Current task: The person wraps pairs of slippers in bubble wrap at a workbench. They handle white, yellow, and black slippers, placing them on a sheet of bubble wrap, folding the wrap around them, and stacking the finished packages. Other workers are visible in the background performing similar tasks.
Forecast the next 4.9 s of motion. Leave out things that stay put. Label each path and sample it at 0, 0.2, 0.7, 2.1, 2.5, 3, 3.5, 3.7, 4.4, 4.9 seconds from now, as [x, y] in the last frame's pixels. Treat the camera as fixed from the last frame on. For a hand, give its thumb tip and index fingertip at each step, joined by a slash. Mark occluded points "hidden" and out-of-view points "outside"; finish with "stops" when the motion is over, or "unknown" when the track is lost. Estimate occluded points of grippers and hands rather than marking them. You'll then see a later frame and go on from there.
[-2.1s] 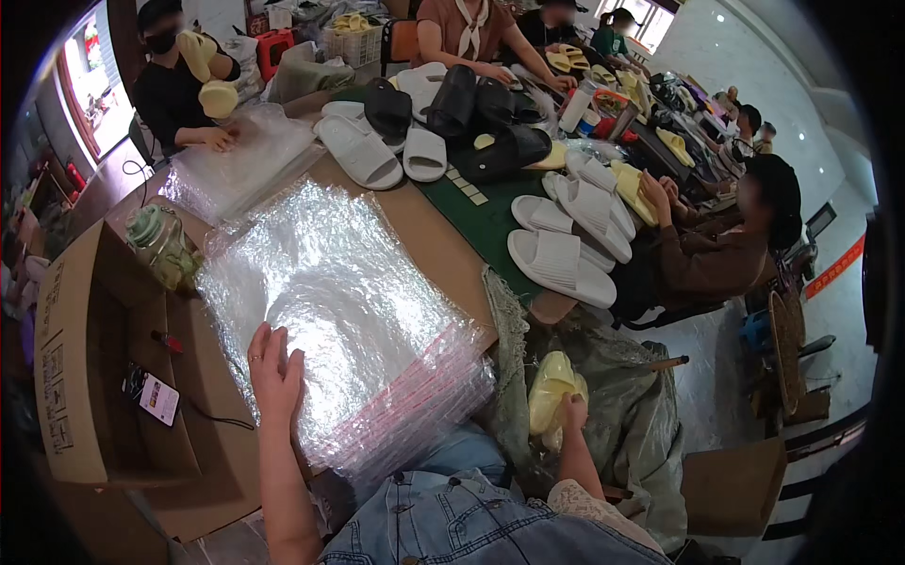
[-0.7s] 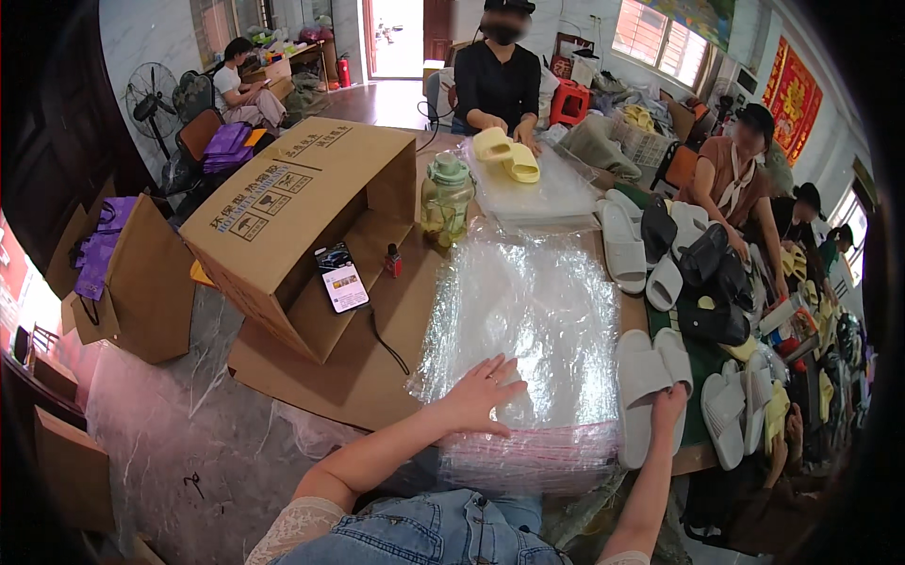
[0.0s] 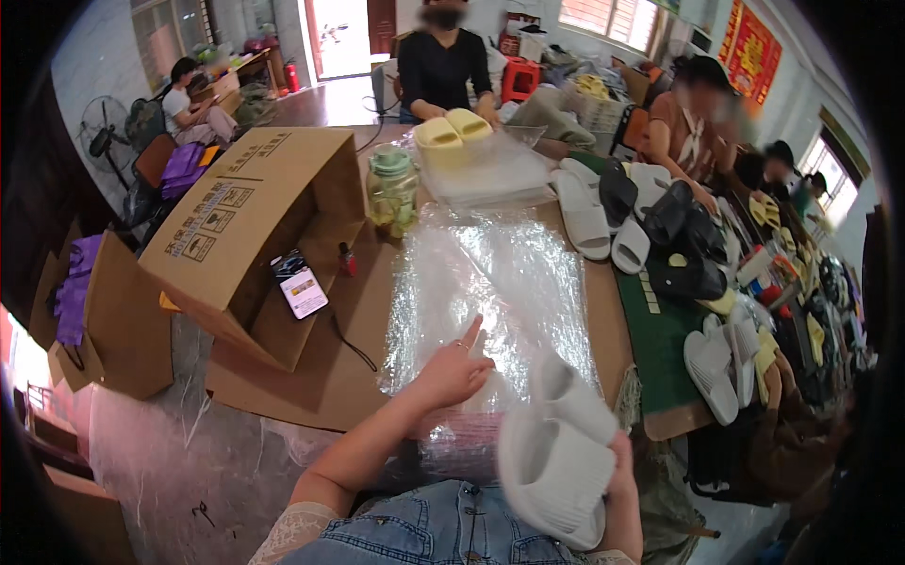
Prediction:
pair of white slippers: [557, 452] [511, 469] [528, 433] [513, 423] [499, 390] [512, 380] [526, 372] [509, 373] [483, 367] [482, 365]
clear plastic bag: [492, 332] [491, 331] [490, 333] [494, 333] [495, 334] [498, 340] [502, 344] [499, 347] [504, 343] [499, 349]
left hand: [486, 374]/[492, 367] [480, 354]/[488, 354] [492, 366]/[508, 355] [530, 404]/[554, 389] [536, 408]/[560, 381] [467, 387]/[453, 343] [457, 410]/[463, 409] [443, 412]/[449, 412] [484, 420]/[485, 372] [531, 431]/[562, 408]
right hand: [575, 457]/[576, 427] [526, 463]/[513, 440] [549, 432]/[555, 420] [513, 423]/[513, 411] [508, 392]/[513, 374] [532, 374]/[540, 380] [543, 365]/[552, 369] [518, 370]/[530, 370] [477, 374]/[487, 372] [483, 383]/[495, 381]

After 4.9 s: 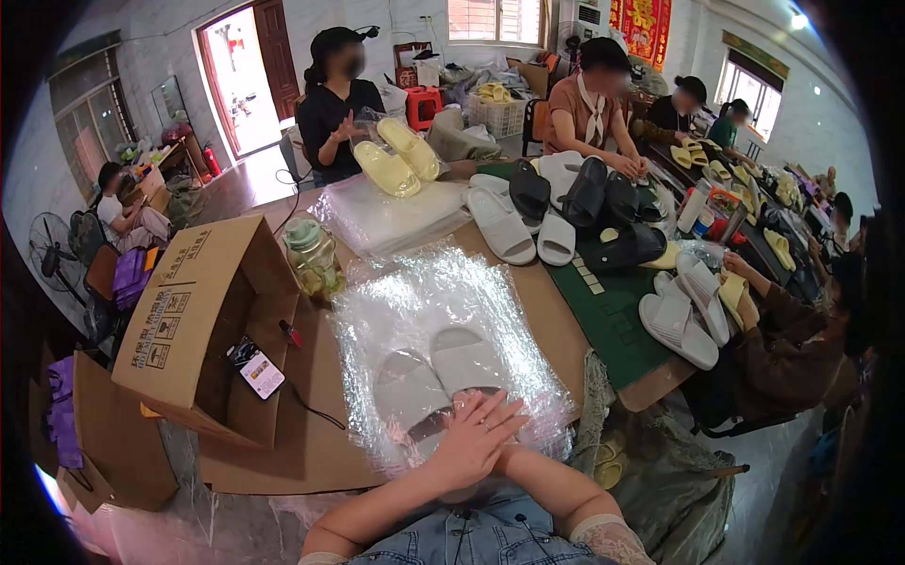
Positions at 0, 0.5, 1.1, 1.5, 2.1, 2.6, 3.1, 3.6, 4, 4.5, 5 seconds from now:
pair of white slippers: [445, 395] [452, 376] [451, 366] [456, 365] [459, 368] [451, 363] [454, 369] [452, 367] [458, 373] [465, 374] [539, 419]
clear plastic bag: [450, 377] [448, 368] [450, 371] [451, 374] [455, 370] [451, 363] [451, 368] [452, 367] [455, 372] [461, 373] [530, 420]
left hand: [503, 443]/[525, 414] [480, 430]/[487, 401] [435, 435]/[405, 391] [405, 463]/[394, 422] [412, 373]/[400, 340] [411, 368]/[406, 339] [408, 370]/[404, 342] [405, 367]/[406, 341] [403, 364]/[401, 342] [411, 363]/[406, 340] [425, 374]/[412, 348]
right hand: [449, 412]/[460, 407] [442, 379]/[457, 375] [451, 356]/[462, 356] [449, 353]/[466, 350] [450, 372]/[466, 356] [444, 368]/[458, 353] [494, 470]/[484, 474] [438, 368]/[462, 366] [456, 371]/[467, 374] [464, 374]/[481, 374] [542, 429]/[553, 430]

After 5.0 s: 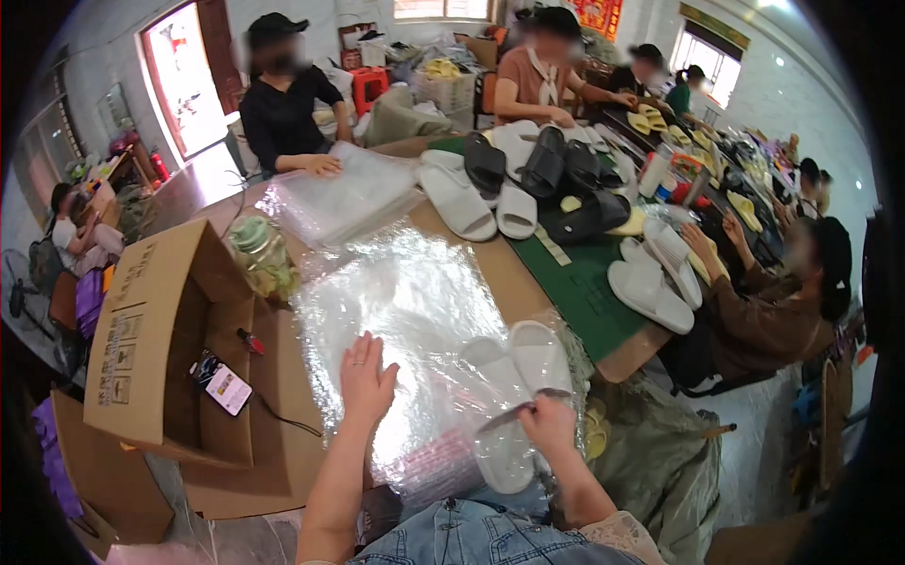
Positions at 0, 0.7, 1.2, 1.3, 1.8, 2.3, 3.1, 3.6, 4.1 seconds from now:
pair of white slippers: [518, 400] [600, 449] [611, 448] [611, 448] hidden hidden hidden hidden hidden
clear plastic bag: [509, 403] [597, 452] [611, 448] [611, 448] hidden hidden hidden hidden hidden
pair of white slippers: [651, 291] [651, 291] [651, 291] [651, 290] [557, 301] [563, 300] [552, 314] [546, 314] [588, 302]
right hand: [522, 409]/[533, 409] [604, 451]/[609, 458] [651, 335]/[659, 324] [647, 313]/[659, 300] [537, 312]/[548, 301] [541, 335]/[548, 319] [539, 309]/[558, 308] [531, 314]/[547, 315] [588, 309]/[592, 313]

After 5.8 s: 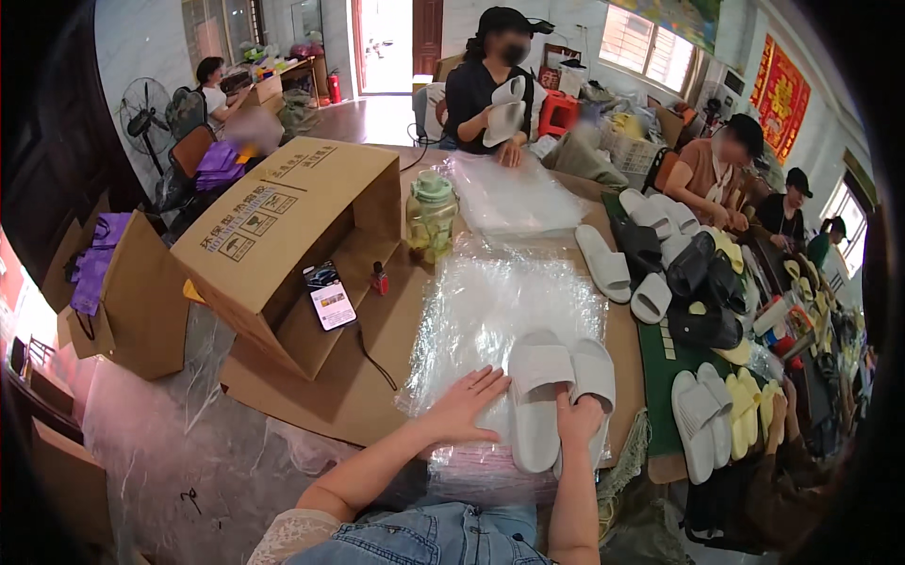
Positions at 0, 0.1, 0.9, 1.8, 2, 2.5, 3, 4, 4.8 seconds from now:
pair of white slippers: [561, 395] [562, 394] [617, 473] [547, 487] [544, 488] [532, 449] [513, 368] stops
left hand: [498, 436]/[507, 378] [498, 439]/[507, 379] [502, 438]/[513, 401] [516, 400]/[526, 382] [522, 405]/[532, 385] [542, 448]/[559, 427] [515, 462]/[537, 441] [487, 380]/[497, 364] [486, 368]/[493, 359]
right hand: [559, 388]/[574, 409] [561, 387]/[575, 408] [622, 477]/[629, 469] [554, 499]/[559, 478] [555, 492]/[562, 477] [536, 457]/[548, 463] [516, 359]/[527, 376] [515, 357]/[534, 367] [516, 370]/[517, 357]

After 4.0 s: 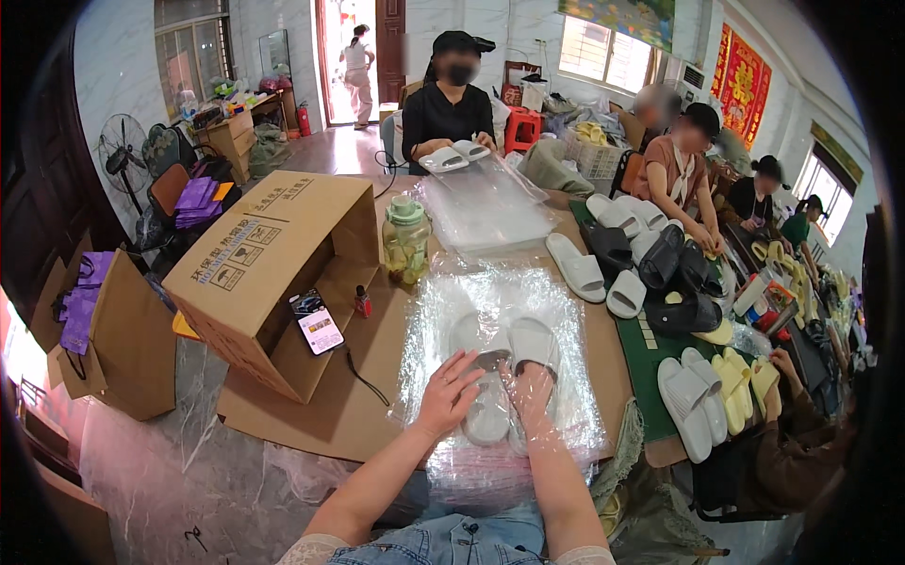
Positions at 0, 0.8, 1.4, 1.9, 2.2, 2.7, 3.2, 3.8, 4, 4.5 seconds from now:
left hand: [475, 388]/[482, 372] [472, 377]/[478, 367] [468, 376]/[474, 368] [471, 376]/[478, 367] [471, 375]/[478, 368] [470, 375]/[477, 366] [468, 375]/[475, 366] [465, 373]/[471, 364] [461, 370]/[469, 363] [458, 369]/[466, 363]
right hand: [499, 365]/[519, 372] [502, 377]/[502, 364] [497, 373]/[512, 361] stops

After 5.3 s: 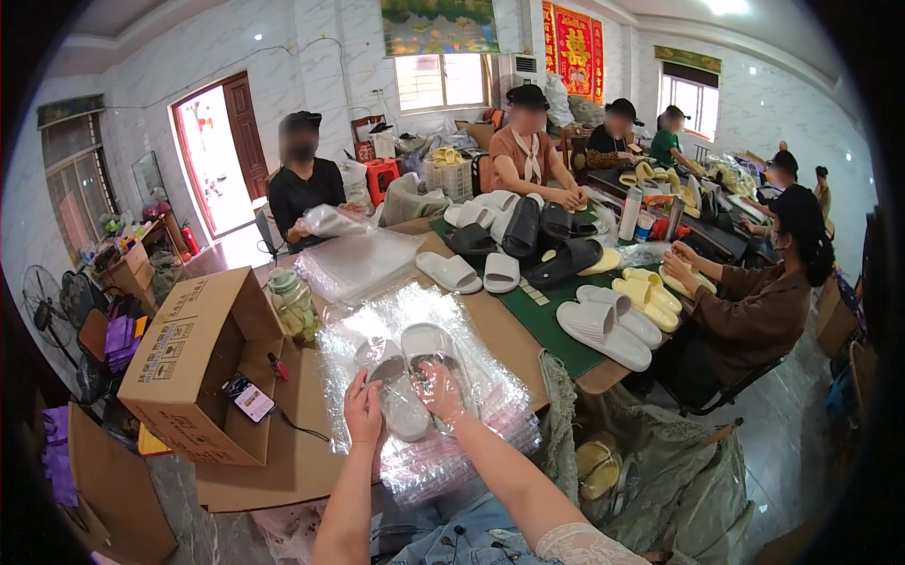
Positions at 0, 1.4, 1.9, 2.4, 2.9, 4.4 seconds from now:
pair of white slippers: [410, 379] [409, 380] [409, 379] [410, 379] [418, 382] [619, 477]
clear plastic bag: [412, 383] [411, 384] [409, 384] [410, 384] [415, 389] [618, 482]
right hand: [414, 378]/[418, 367] [411, 380]/[418, 364] [411, 382]/[420, 364] [412, 382]/[418, 364] [433, 435]/[436, 430] [640, 450]/[645, 451]

